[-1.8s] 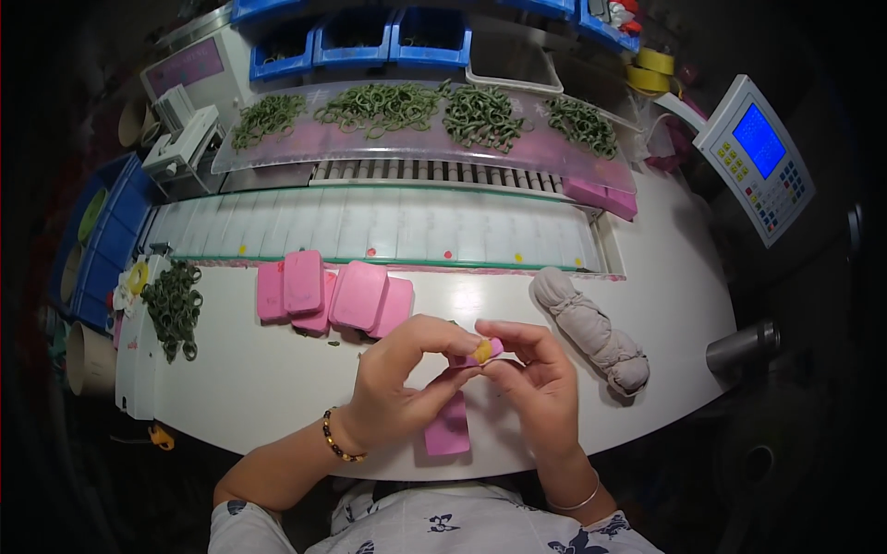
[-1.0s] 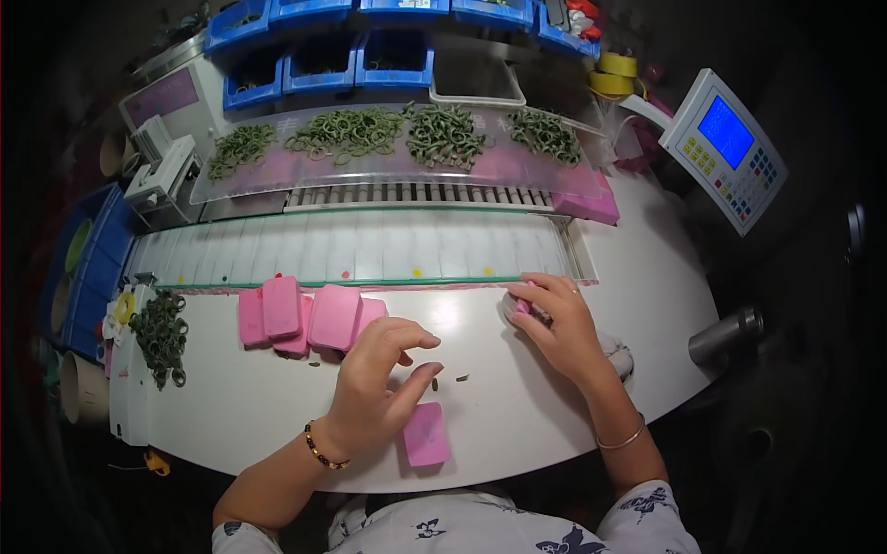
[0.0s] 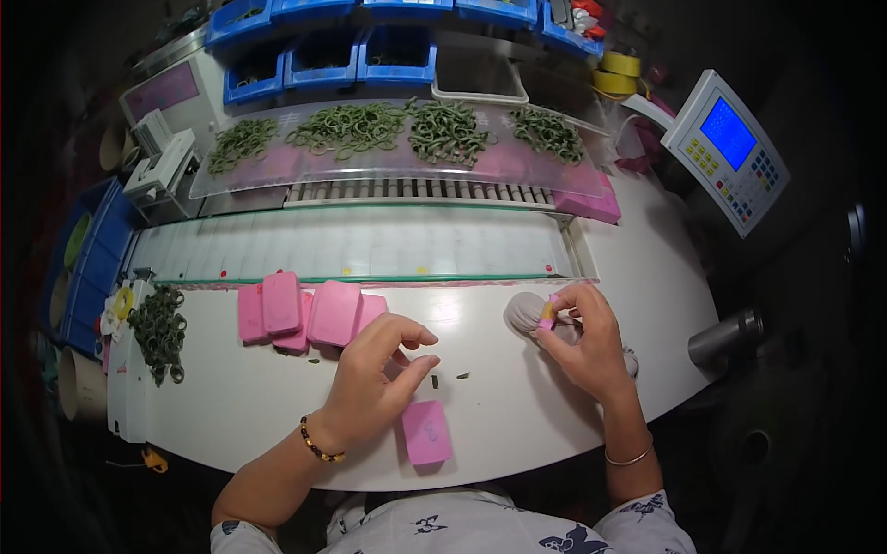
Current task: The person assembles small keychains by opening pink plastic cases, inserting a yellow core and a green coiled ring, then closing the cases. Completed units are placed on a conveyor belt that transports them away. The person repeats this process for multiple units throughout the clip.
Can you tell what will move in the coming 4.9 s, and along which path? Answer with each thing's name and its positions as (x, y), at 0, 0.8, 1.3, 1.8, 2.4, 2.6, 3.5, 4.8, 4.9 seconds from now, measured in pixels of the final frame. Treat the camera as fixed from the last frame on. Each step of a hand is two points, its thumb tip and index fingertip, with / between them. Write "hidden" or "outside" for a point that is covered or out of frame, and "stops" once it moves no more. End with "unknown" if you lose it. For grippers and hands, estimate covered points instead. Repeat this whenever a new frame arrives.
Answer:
small pink mold insert with yellow core: (549, 313) (533, 338) (482, 415) (457, 421) (447, 431) (428, 423) (479, 425) hidden hidden
purple-pink rubber mold: (427, 432) (426, 432) (434, 416) (428, 410) (422, 400) (416, 393) (452, 412) (435, 398) (431, 394)
left hand: (426, 362)/(426, 343) (424, 474)/(432, 437) (438, 451)/(413, 417) (429, 436)/(408, 405) (414, 423)/(424, 406) (411, 419)/(416, 403) (466, 449)/(438, 413) (439, 451)/(418, 410) (444, 448)/(421, 407)
right hand: (545, 329)/(554, 300) (520, 363)/(544, 320) (469, 448)/(489, 384) (442, 451)/(461, 396) (434, 453)/(456, 418) (420, 441)/(442, 414) (464, 445)/(499, 402) (434, 428)/(463, 383) (433, 427)/(458, 379)

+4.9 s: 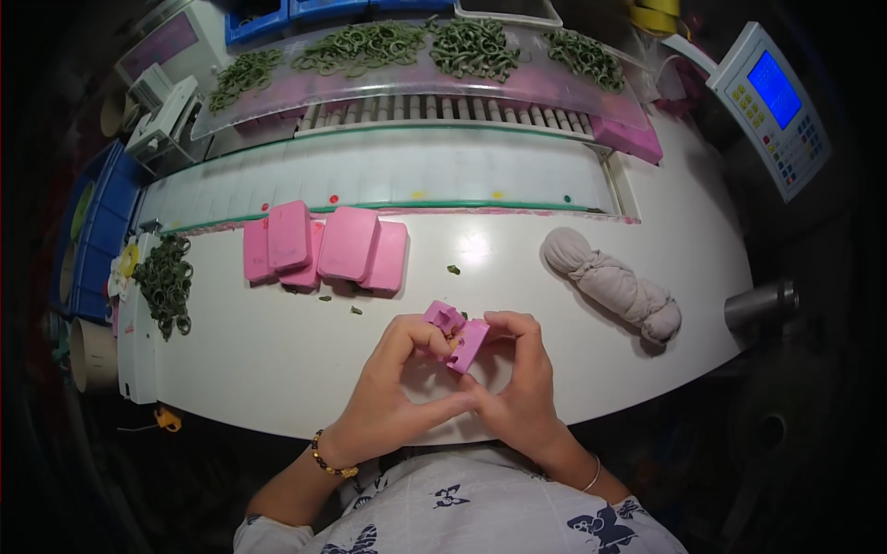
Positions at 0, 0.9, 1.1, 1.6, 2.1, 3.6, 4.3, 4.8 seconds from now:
purple-pink rubber mold: (456, 337) (454, 374) (456, 376) (481, 383) (455, 396) (442, 385) (367, 392) (356, 429)
left hand: (468, 399)/(444, 352) (451, 368)/(446, 353) (441, 370)/(437, 359) (451, 376)/(445, 367) (433, 382)/(430, 366) (348, 355)/(348, 335) (442, 391)/(437, 349) (444, 401)/(433, 368)
right hand: (457, 375)/(487, 321) (473, 393)/(477, 357) (474, 392)/(475, 361) (475, 392)/(476, 365) (465, 394)/(460, 369) (468, 397)/(461, 368) (459, 379)/(464, 339) (463, 384)/(462, 346)

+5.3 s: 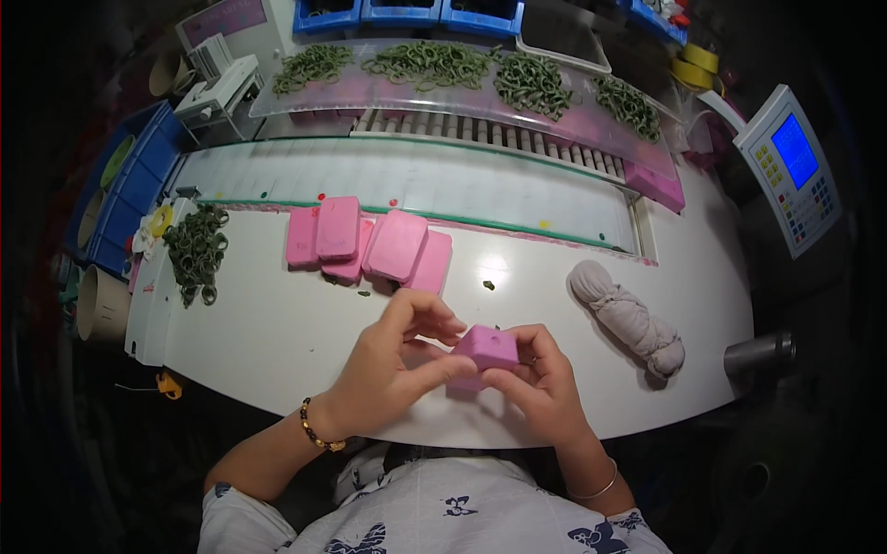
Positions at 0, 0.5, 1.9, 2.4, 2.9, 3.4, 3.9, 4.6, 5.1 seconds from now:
purple-pink rubber mold: (485, 353) (541, 325) (175, 137) (175, 137) (175, 137) (175, 137) (175, 137) hidden hidden
wide pink rubber mold: (396, 245) (396, 245) (404, 247) (471, 338) (513, 276) (523, 268) (531, 267) hidden hidden
narrow pink rubber mold: (338, 227) (338, 227) (338, 227) (338, 227) (337, 224) (480, 249) (494, 248) stops
pink rubber mold: (431, 262) (431, 262) (431, 262) (431, 262) (431, 262) (430, 261) (429, 261) (522, 288) (507, 261)
left hand: (462, 363)/(444, 319) (488, 381)/(480, 347) (404, 283)/(422, 204) (475, 373)/(498, 294) (355, 246)/(333, 194) (481, 266)/(477, 217) (436, 279)/(442, 207) (512, 330)/(532, 226) (507, 311)/(504, 229)
right hand: (493, 369)/(499, 343) (487, 374)/(519, 342) (482, 330)/(479, 283) (494, 335)/(473, 310) (523, 279)/(512, 268) (534, 275)/(543, 242) (533, 276)/(545, 234) (525, 282)/(509, 246) (520, 292)/(517, 232)

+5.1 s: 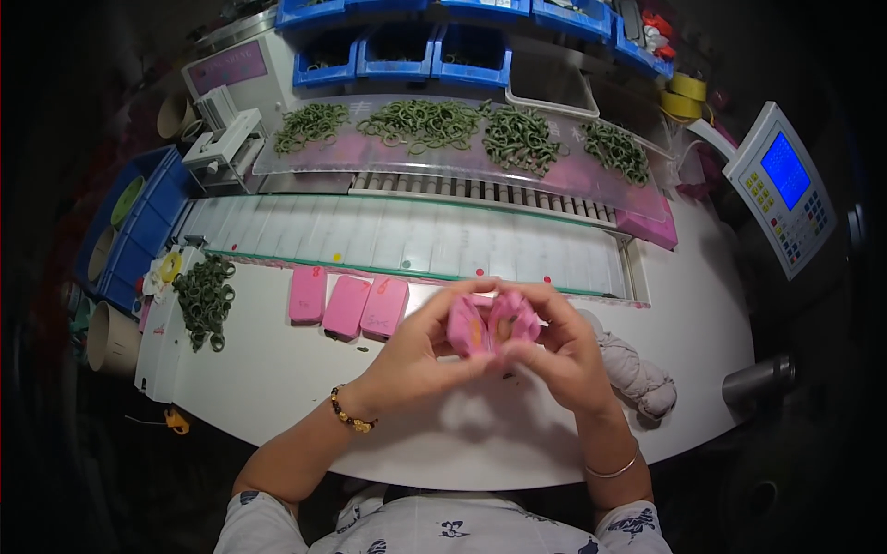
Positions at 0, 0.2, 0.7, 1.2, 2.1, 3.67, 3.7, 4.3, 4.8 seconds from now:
pink rubber mold: (492, 323) (500, 322) (458, 372) (448, 377) (440, 366) (468, 368) (468, 368) (470, 393) (463, 404)
green wax ring: (504, 328) (513, 306) (464, 346) (452, 361) (448, 364) (499, 326) (501, 324) (509, 317) (508, 332)
left hand: (493, 367)/(492, 289) (509, 362)/(488, 311) (469, 310)/(477, 327) (463, 320)/(456, 342) (435, 296)/(439, 301) (482, 331)/(483, 317) (483, 331)/(483, 315) (488, 341)/(493, 337) (483, 349)/(486, 356)
right hand: (505, 350)/(503, 293) (523, 316)/(517, 274) (457, 393)/(478, 292) (474, 368)/(473, 354) (461, 381)/(471, 372) (504, 330)/(499, 324) (506, 329)/(501, 323) (511, 323)/(508, 323) (498, 348)/(497, 340)

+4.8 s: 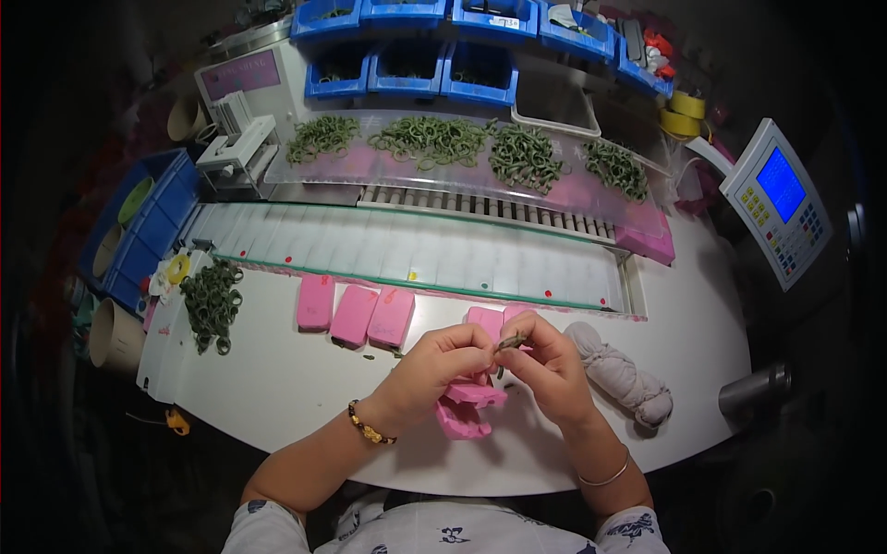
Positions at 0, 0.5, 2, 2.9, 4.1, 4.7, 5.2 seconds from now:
pink rubber mold: (468, 407) (460, 423) (403, 315) (465, 364) (508, 405) (497, 317) (367, 226)
green wax ring: (510, 342) (516, 360) hidden hidden hidden hidden hidden
gray cloth powder bundle: (619, 374) (619, 374) (610, 370) (581, 398) (618, 378) stops
left hand: (486, 357)/(488, 364) (497, 371)/(501, 387) (400, 260)/(411, 276) (446, 298)/(452, 308) (491, 408)/(483, 376) (492, 350)/(479, 303) (371, 248)/(356, 227)
right hand: (500, 357)/(499, 349) (506, 379)/(512, 372) (596, 389)/(589, 345) (550, 413)/(523, 384) (512, 414)/(519, 379) (510, 314)/(505, 307) (656, 294)/(658, 275)

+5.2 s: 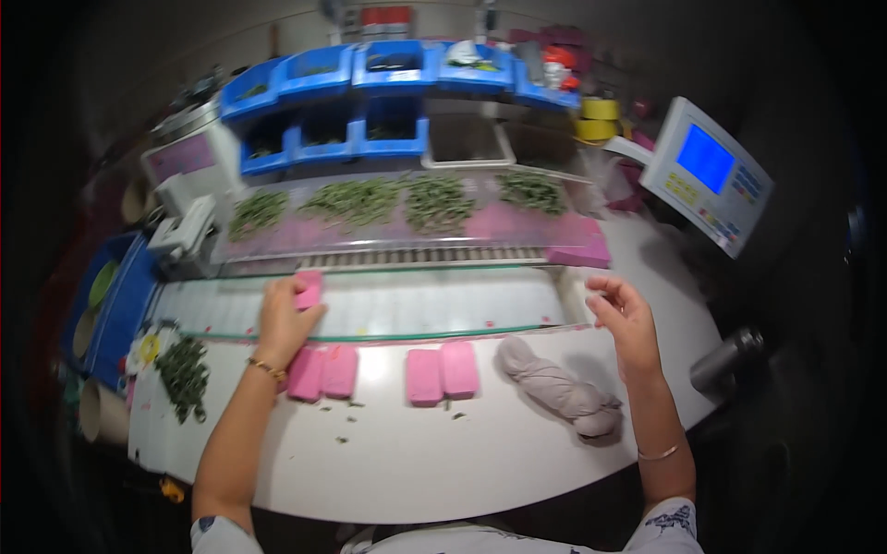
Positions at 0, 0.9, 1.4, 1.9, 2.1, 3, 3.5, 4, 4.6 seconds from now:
pink rubber mold: (308, 289) (247, 297) stops
pink rubber mold: (340, 371) (340, 371) (341, 372) (437, 377) (435, 371) (429, 364) (405, 419) (396, 422) (397, 407)
green wax ring: hidden hidden hidden hidden hidden (443, 352) (408, 388) (397, 405) (390, 407)
left hand: (316, 309)/(299, 292) (318, 370)/(308, 343) (350, 398)/(352, 338) (444, 414)/(441, 337) (445, 409)/(442, 340) (437, 392)/(414, 357) (403, 357)/(418, 368) (398, 369)/(395, 392) (383, 355)/(383, 356)
right hand: (589, 300)/(588, 282) (711, 226)/(705, 217) (575, 281)/(577, 240) (441, 374)/(430, 344) (441, 387)/(434, 346) (459, 358)/(446, 323) (407, 443)/(404, 356) (418, 404)/(406, 389) (409, 417)/(407, 408)

